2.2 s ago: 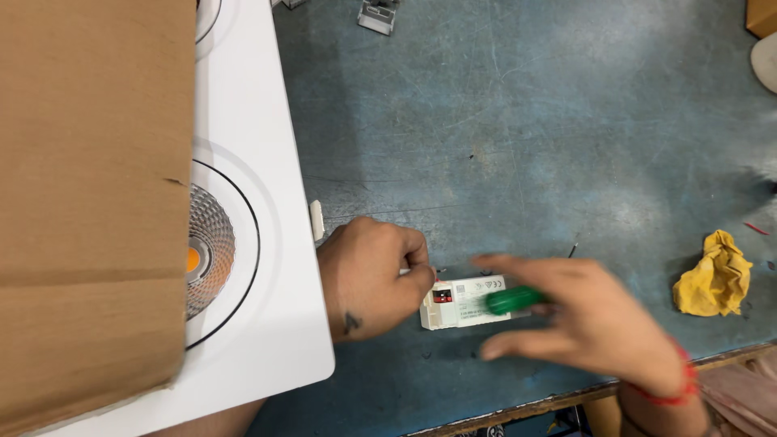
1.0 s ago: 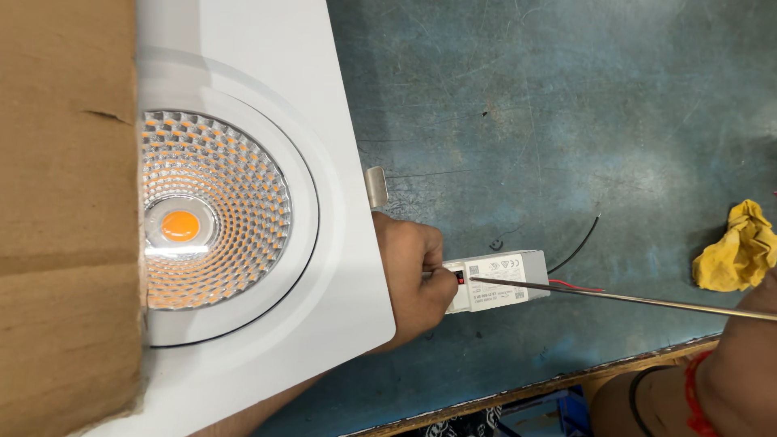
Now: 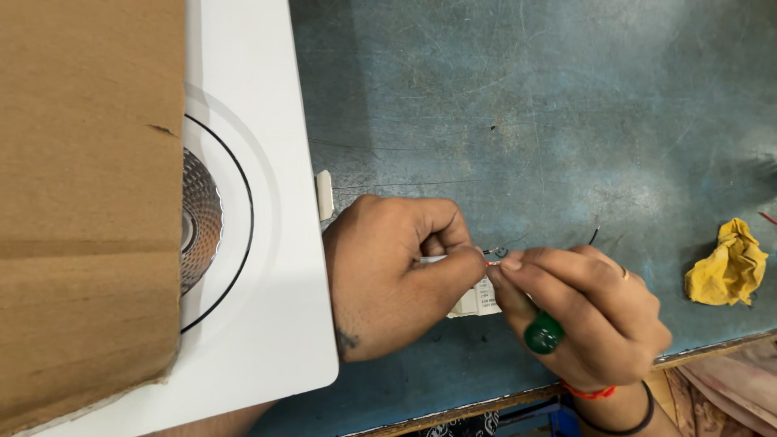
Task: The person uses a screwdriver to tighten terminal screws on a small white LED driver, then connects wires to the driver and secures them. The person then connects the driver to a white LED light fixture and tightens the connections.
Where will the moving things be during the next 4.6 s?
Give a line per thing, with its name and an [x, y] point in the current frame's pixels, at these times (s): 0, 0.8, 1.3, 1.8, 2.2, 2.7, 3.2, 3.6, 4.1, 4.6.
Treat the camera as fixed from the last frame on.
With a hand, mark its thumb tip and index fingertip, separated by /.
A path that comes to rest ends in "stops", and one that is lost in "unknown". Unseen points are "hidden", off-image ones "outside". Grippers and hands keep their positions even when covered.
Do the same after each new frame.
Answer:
green-handled screwdriver: [545, 330] [617, 361] [564, 308] [648, 298] [743, 371] [671, 316] [566, 345] [569, 302] [635, 267] [589, 329]
white cable with red and black wire ends: [435, 259] [427, 250] [428, 251] [431, 248] [421, 271] [436, 280] [431, 279] [450, 268] stops
left hand: [478, 261]/[461, 274] [478, 247]/[472, 264] [481, 245]/[477, 264] [482, 246]/[474, 260] [446, 269]/[440, 278] [476, 286]/[470, 299] [481, 285]/[470, 299] [490, 280]/[474, 286] [495, 266]/[492, 271] [496, 269]/[493, 278]
right hand: [495, 260]/[519, 259] [530, 264]/[557, 247] [515, 259]/[525, 258] [631, 208]/[582, 239] [621, 312]/[613, 289] [574, 314]/[573, 280] [498, 277]/[510, 269] [511, 268]/[522, 268] [550, 257]/[547, 242] [521, 265]/[532, 257]

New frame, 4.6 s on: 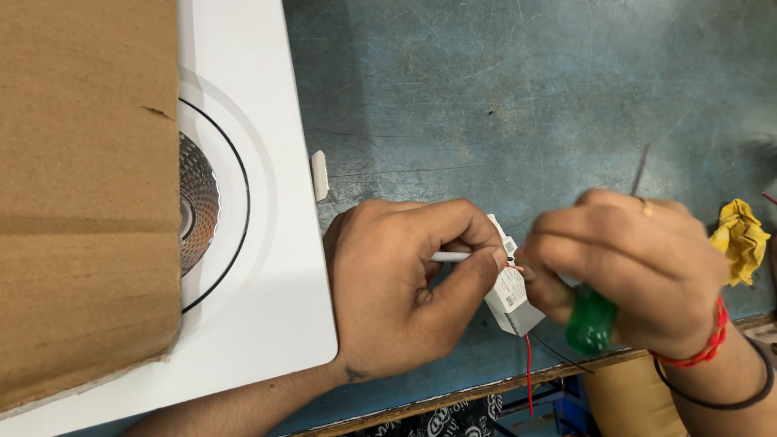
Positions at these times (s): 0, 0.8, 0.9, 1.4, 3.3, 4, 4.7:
green-handled screwdriver: [594, 316] [599, 356] [592, 350] [583, 285] [740, 219] [677, 269] [538, 253]
small white LED driver: [510, 289] [510, 289] [510, 289] [510, 289] [510, 289] [510, 289] [489, 241]
white cable with red and black wire ends: [450, 256] [459, 252] [461, 253] [450, 239] [421, 243] [415, 249] [411, 247]
left hand: [502, 255]/[498, 265] [504, 251]/[497, 256] [504, 252]/[495, 257] [500, 236]/[495, 239] [450, 234]/[442, 241] [436, 231]/[430, 247] [460, 234]/[455, 246]
right hand: [525, 253]/[537, 244] [531, 268]/[554, 263] [531, 261]/[549, 258] [520, 246]/[532, 241] [767, 245]/[761, 215] [673, 274]/[683, 230] [504, 279]/[513, 217]

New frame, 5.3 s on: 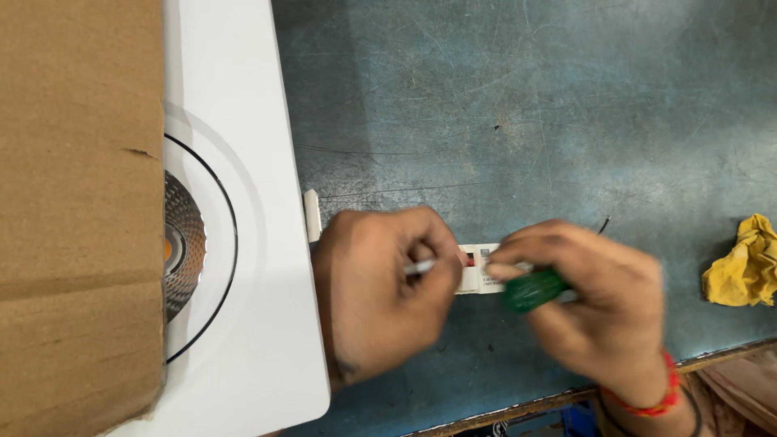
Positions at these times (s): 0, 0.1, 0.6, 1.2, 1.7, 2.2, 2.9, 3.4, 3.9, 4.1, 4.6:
green-handled screwdriver: [534, 289] [625, 259] [686, 304] [637, 280] [634, 284] [614, 277] [595, 281] [593, 276] [584, 273] [581, 271] [580, 278]
white cable with red and black wire ends: [420, 267] [414, 261] [422, 263] [417, 270] [424, 267] [422, 267] [428, 261] [304, 260] [433, 254] [429, 228] [418, 258]
left hand: [455, 262]/[453, 271] [444, 259]/[444, 267] [438, 266]/[439, 270] [433, 262]/[434, 271] [437, 261]/[435, 267] [440, 259]/[438, 263] [447, 262]/[443, 253] [447, 264]/[433, 266] [432, 266]/[417, 265] [426, 245]/[414, 253] [442, 256]/[422, 264]
right hand: [522, 268]/[515, 260] [573, 258]/[570, 253] [694, 275]/[712, 278] [679, 310]/[710, 319] [673, 322]/[709, 334] [673, 330]/[709, 344] [677, 325]/[716, 345] [681, 325]/[722, 348] [686, 322]/[742, 353] [678, 318]/[736, 354] [677, 319]/[732, 352]

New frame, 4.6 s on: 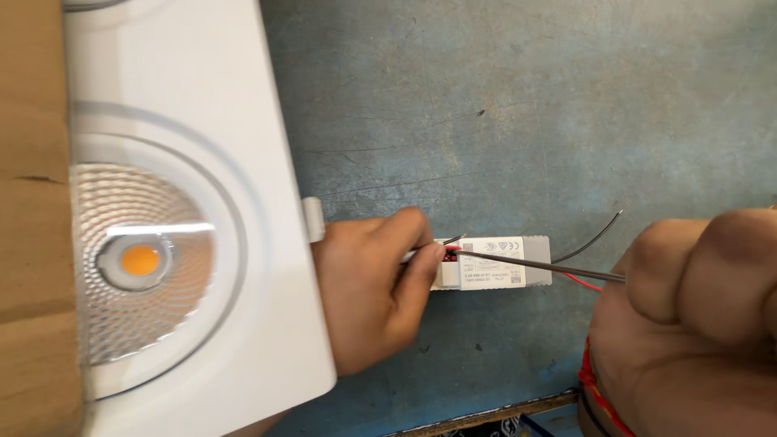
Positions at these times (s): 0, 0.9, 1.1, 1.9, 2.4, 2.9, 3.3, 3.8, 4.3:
green-handled screwdriver: [589, 273] [595, 276] [593, 277] [589, 278] [585, 276] [588, 274] [585, 270] [583, 264] [603, 126]
white cable with red and black wire ends: [410, 255] [415, 259] [410, 261] [413, 259] [414, 254] [434, 249] [420, 254] [296, 250] [431, 253]
left hand: [436, 253]/[416, 262] [438, 256]/[428, 261] [433, 251]/[425, 261] [438, 251]/[421, 260] [442, 244]/[431, 251] [447, 249]/[434, 255] [439, 249]/[433, 253] [439, 254]/[423, 251] [464, 252]/[464, 245]
right hand: [699, 322]/[765, 358] [711, 333]/[756, 358] [712, 331]/[754, 358] [725, 332]/[754, 357] [723, 329]/[748, 355] [734, 328]/[748, 350] [747, 324]/[750, 345] outside [572, 135]/[567, 100]

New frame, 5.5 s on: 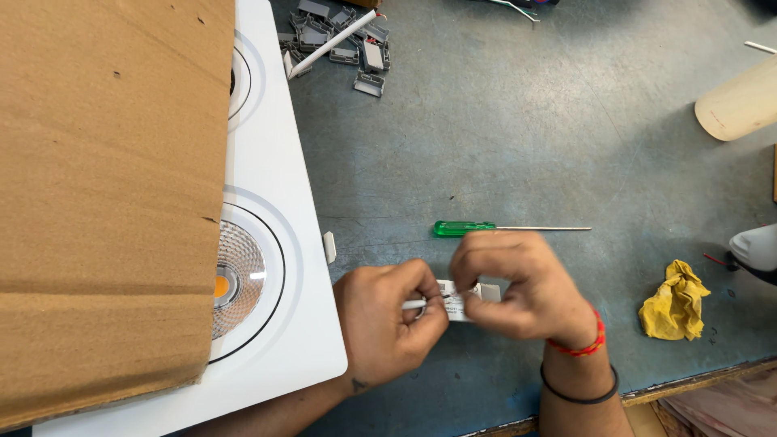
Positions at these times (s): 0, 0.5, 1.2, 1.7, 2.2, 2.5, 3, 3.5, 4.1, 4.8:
white cable with red and black wire ends: [414, 303] [414, 303] [410, 301] [401, 304] [393, 297] [399, 300] [390, 306] [395, 296] [391, 290] [406, 301]
left hand: [439, 301]/[430, 303] [439, 300]/[430, 301] [436, 293]/[431, 297] [436, 297]/[431, 300] [429, 290]/[426, 278] [427, 295]/[419, 288] [432, 294]/[432, 291] [424, 289]/[422, 278] [426, 280]/[424, 279] [444, 293]/[441, 294]
right hand: [478, 287]/[478, 281] [457, 299]/[458, 291] [479, 292]/[473, 276] [459, 297]/[457, 283] [452, 281]/[459, 276] [434, 278]/[442, 283] [450, 291]/[454, 286] [439, 274]/[442, 284] [437, 274]/[440, 277] [462, 292]/[469, 288]

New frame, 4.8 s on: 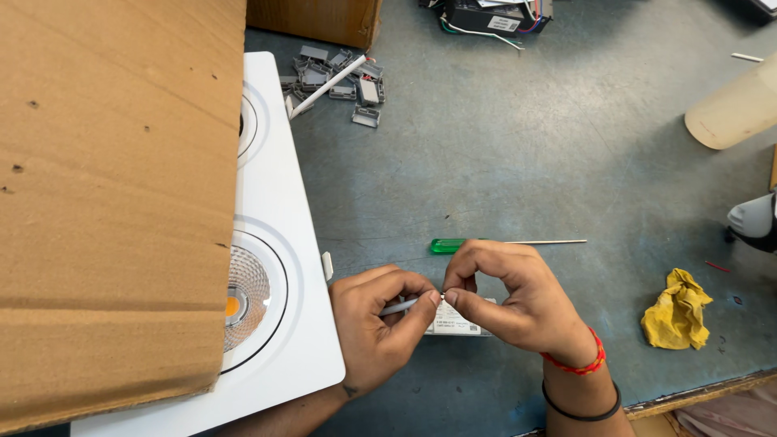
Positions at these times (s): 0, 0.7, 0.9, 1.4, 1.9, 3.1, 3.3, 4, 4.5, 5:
white cable with red and black wire ends: [399, 307] [396, 305] [397, 305] [396, 299] [411, 298] [386, 296] [372, 289] [390, 261] [410, 271] [383, 292]
left hand: [433, 298]/[432, 299] [432, 290]/[434, 297] [433, 289]/[434, 297] [430, 286]/[429, 291] [434, 288]/[428, 286] [415, 272]/[414, 280] [401, 270]/[400, 276] [390, 262]/[387, 271] [407, 270]/[406, 282] [411, 272]/[403, 278]
right hand: [452, 297]/[458, 292] [457, 292]/[456, 280] [449, 291]/[453, 286] [455, 280]/[458, 279] [451, 279]/[450, 286] [425, 284]/[435, 272] [422, 287]/[431, 270] [422, 282]/[432, 277] [432, 280]/[441, 271] [430, 277]/[426, 288]

